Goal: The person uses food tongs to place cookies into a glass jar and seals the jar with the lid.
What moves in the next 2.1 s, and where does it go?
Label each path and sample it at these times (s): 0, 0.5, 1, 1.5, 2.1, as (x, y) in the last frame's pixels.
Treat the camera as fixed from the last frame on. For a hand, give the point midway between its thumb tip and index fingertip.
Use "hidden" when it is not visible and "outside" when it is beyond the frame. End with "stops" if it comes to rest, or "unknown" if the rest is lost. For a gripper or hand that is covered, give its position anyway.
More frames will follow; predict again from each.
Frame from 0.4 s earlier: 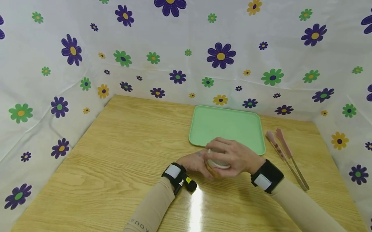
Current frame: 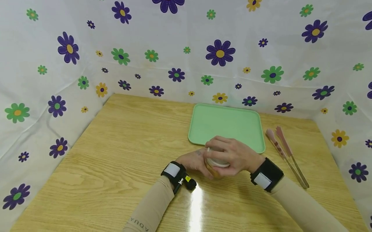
right hand: (200, 158) (199, 157) (199, 152) (201, 144) unknown

